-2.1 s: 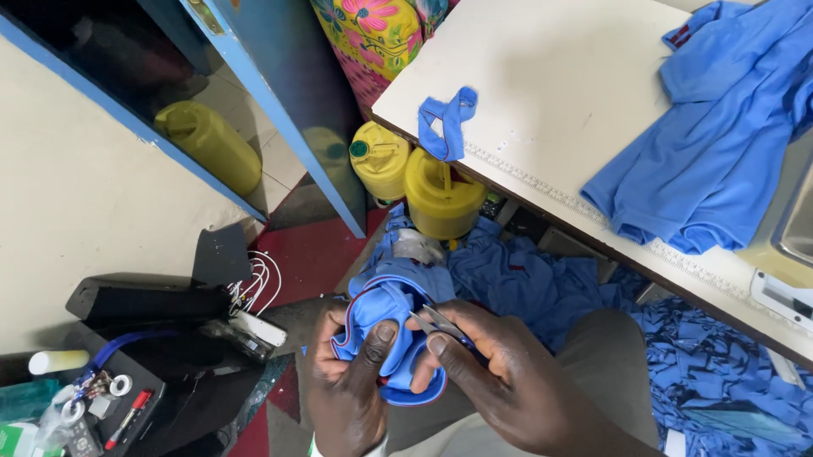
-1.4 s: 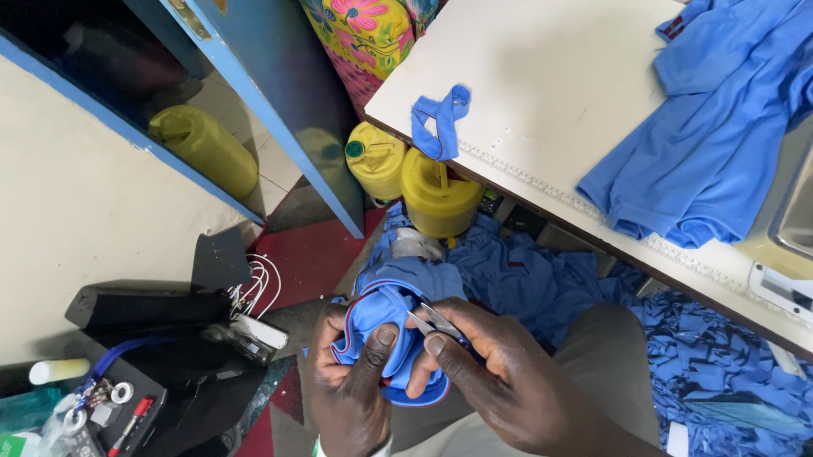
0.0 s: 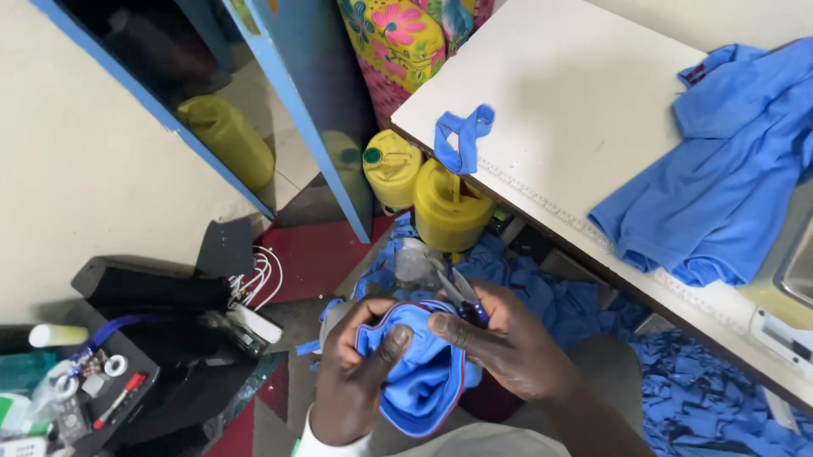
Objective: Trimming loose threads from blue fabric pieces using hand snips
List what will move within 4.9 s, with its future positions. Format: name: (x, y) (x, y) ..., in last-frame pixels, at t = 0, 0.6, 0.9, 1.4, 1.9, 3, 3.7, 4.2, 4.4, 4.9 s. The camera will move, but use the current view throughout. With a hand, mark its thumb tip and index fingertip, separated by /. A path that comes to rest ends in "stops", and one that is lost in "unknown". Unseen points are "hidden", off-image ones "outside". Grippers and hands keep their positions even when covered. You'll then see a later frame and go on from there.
blue shirt with red-trimmed collar: (417, 366) (420, 357) (425, 346) (411, 337) (411, 337) (415, 338) (427, 349) (410, 344) stops
metal thread snips with dark handles: (462, 294) (461, 306) (479, 300) (455, 331) (456, 334) (459, 336) (496, 356) (458, 342) (457, 341) (460, 335)
left hand: (406, 329)/(407, 317) (399, 313)/(398, 313) (403, 299)/(406, 308) (403, 297)/(391, 297) (406, 303)/(392, 299) (405, 309)/(383, 305) (423, 310)/(412, 308) (394, 310)/(376, 306) stops
right hand: (432, 317)/(410, 299) (434, 312)/(416, 309) (447, 307)/(444, 296) (444, 343)/(429, 350) (441, 342)/(416, 339) (444, 339)/(418, 358) (471, 364)/(451, 351) (443, 353)/(415, 340) (440, 344)/(420, 364) (445, 342)/(414, 343)

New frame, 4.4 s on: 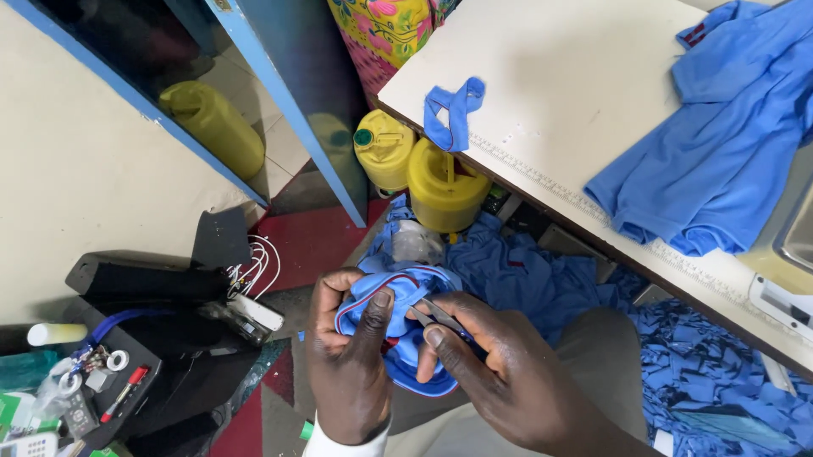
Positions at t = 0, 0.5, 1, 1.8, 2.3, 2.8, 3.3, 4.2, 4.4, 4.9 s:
blue shirt with red-trimmed collar: (401, 326) (404, 326) (403, 325) (425, 345) (423, 347) (426, 344) (408, 337) (388, 342) (390, 342) (395, 339)
metal thread snips with dark handles: (447, 322) (450, 316) (453, 324) (465, 295) (460, 286) (453, 268) (490, 272) (436, 332) stops
left hand: (385, 293)/(367, 291) (386, 290)/(372, 290) (387, 287)/(381, 290) (413, 305)/(418, 287) (406, 298)/(399, 301) (408, 305)/(416, 277) (361, 302)/(384, 281) (372, 321)/(366, 304) (371, 319)/(365, 304) (374, 307)/(388, 312)
right hand: (429, 327)/(411, 347) (434, 325)/(404, 327) (432, 325)/(429, 351) (431, 302)/(406, 289) (429, 290)/(405, 282) (424, 291)/(432, 299) (481, 287)/(456, 261) (419, 349)/(391, 339) (421, 345)/(393, 342) (421, 337)/(402, 345)

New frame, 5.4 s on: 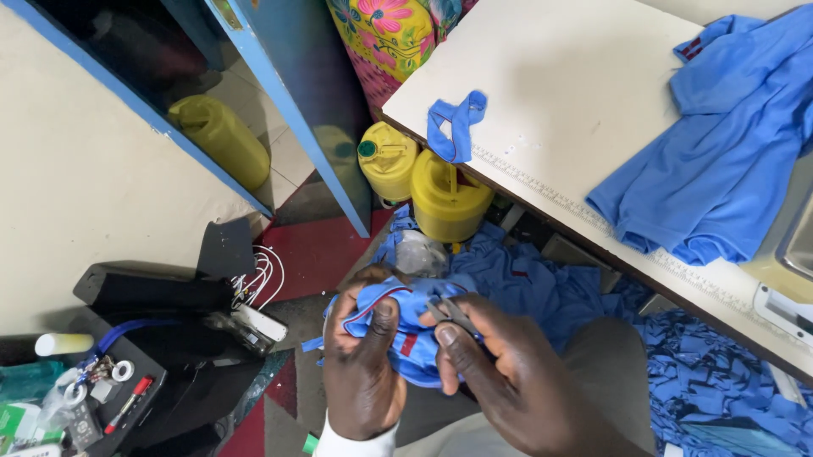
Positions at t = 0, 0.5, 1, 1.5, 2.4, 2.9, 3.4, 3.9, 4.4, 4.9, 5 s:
blue shirt with red-trimmed collar: (406, 330) (402, 324) (404, 322) (411, 325) (404, 312) (407, 312) (410, 317) (405, 320) stops
metal thread snips with dark handles: (457, 319) (448, 315) (450, 314) (450, 311) (449, 304) (452, 302) (455, 299) (457, 304) stops
left hand: (387, 301)/(389, 291) (381, 301)/(386, 291) (380, 296)/(392, 295) (389, 292)/(400, 306) (374, 283)/(384, 286) (378, 283)/(387, 289) (387, 289)/(395, 292) (373, 286)/(393, 275) stops
right hand: (446, 329)/(418, 326) (436, 326)/(408, 319) (434, 324)/(411, 323) (439, 319)/(419, 326) (440, 311)/(410, 312) (440, 307)/(415, 308) (437, 304)/(438, 337) (446, 312)/(420, 311) stops

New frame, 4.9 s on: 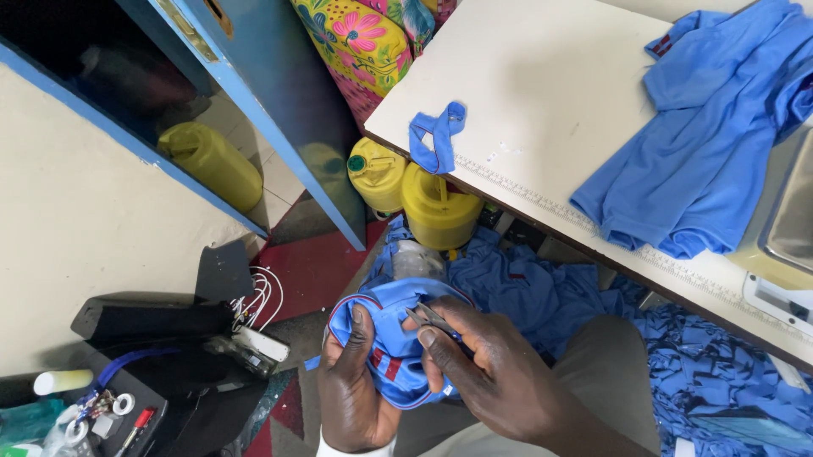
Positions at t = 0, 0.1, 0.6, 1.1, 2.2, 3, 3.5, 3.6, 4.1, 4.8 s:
blue shirt with red-trimmed collar: (393, 340) (393, 340) (393, 341) (393, 338) (391, 340) (398, 345) (400, 343) (401, 345) (426, 358) (414, 347)
metal thread snips with dark handles: (437, 322) (437, 323) (435, 323) (437, 320) (440, 326) (444, 322) (613, 238) (526, 262) (457, 286) (490, 273)
left hand: (357, 308)/(375, 296) (358, 310)/(376, 295) (357, 312)/(375, 298) (360, 312)/(382, 305) (359, 313)/(377, 303) (367, 313)/(383, 308) (344, 313)/(362, 293) (347, 314)/(367, 292) (433, 352)/(414, 332) (392, 313)/(396, 315)
right hand: (425, 332)/(402, 332) (425, 332)/(402, 332) (422, 334)/(403, 331) (423, 329)/(407, 335) (426, 334)/(400, 334) (430, 331)/(411, 339) (587, 234)/(577, 248) (486, 273)/(480, 249) (436, 302)/(428, 329) (478, 286)/(455, 281)

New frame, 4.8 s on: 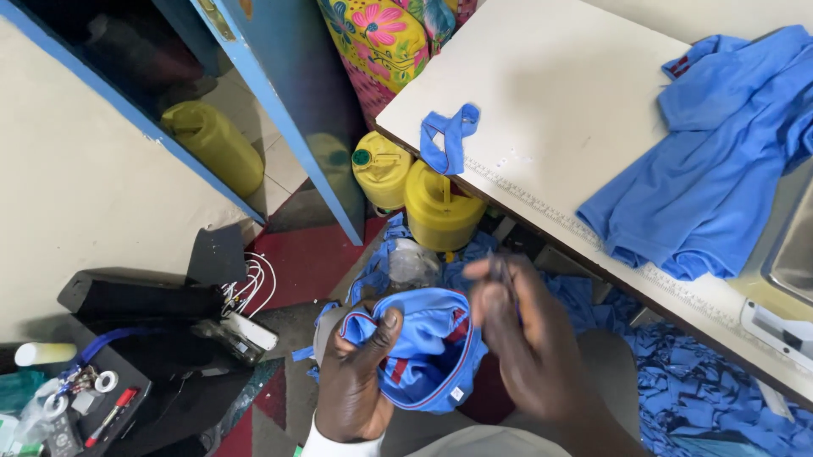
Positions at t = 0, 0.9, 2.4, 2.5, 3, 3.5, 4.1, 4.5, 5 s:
blue shirt with red-trimmed collar: (417, 348) (407, 339) (403, 338) (404, 337) (420, 349) (425, 352) (437, 360) (412, 339) (408, 344)
metal thread snips with dark handles: (502, 279) (449, 332) (457, 330) (458, 329) (579, 270) (483, 296) (472, 289) (452, 343) (450, 342)
left hand: (397, 312)/(401, 314) (399, 314)/(393, 331) (386, 320)/(374, 338) (386, 321)/(378, 337) (389, 327)/(374, 323) (410, 335)/(393, 313) (422, 321)/(420, 315) (404, 310)/(408, 320) (401, 317)/(404, 332)
right hand: (490, 291)/(464, 285) (434, 338)/(408, 348) (443, 335)/(413, 350) (444, 335)/(418, 354) (561, 277)/(532, 300) (453, 303)/(448, 313) (442, 301)/(436, 296) (435, 357)/(417, 359) (437, 354)/(406, 357)

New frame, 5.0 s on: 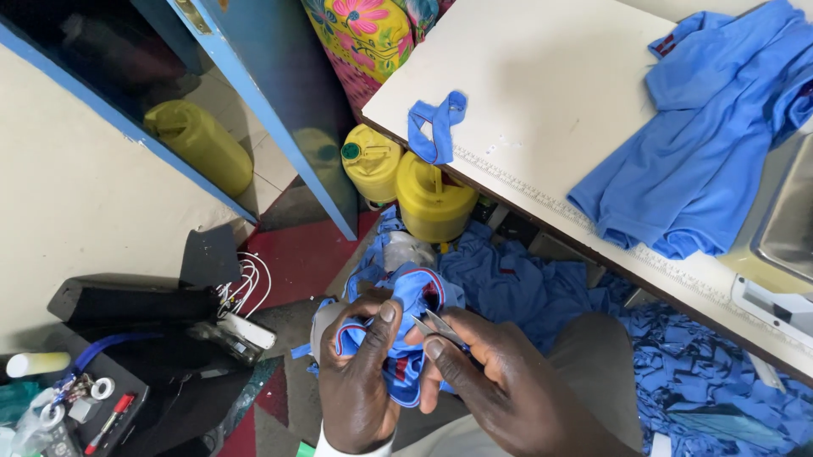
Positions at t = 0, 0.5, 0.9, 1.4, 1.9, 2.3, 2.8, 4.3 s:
blue shirt with red-trimmed collar: (400, 334) (405, 333) (411, 335) (413, 322) (415, 312) (430, 354) (411, 350) (406, 340)
metal thread snips with dark handles: (441, 330) (444, 329) (446, 329) (461, 294) (472, 271) (464, 286) (472, 316) (452, 346)

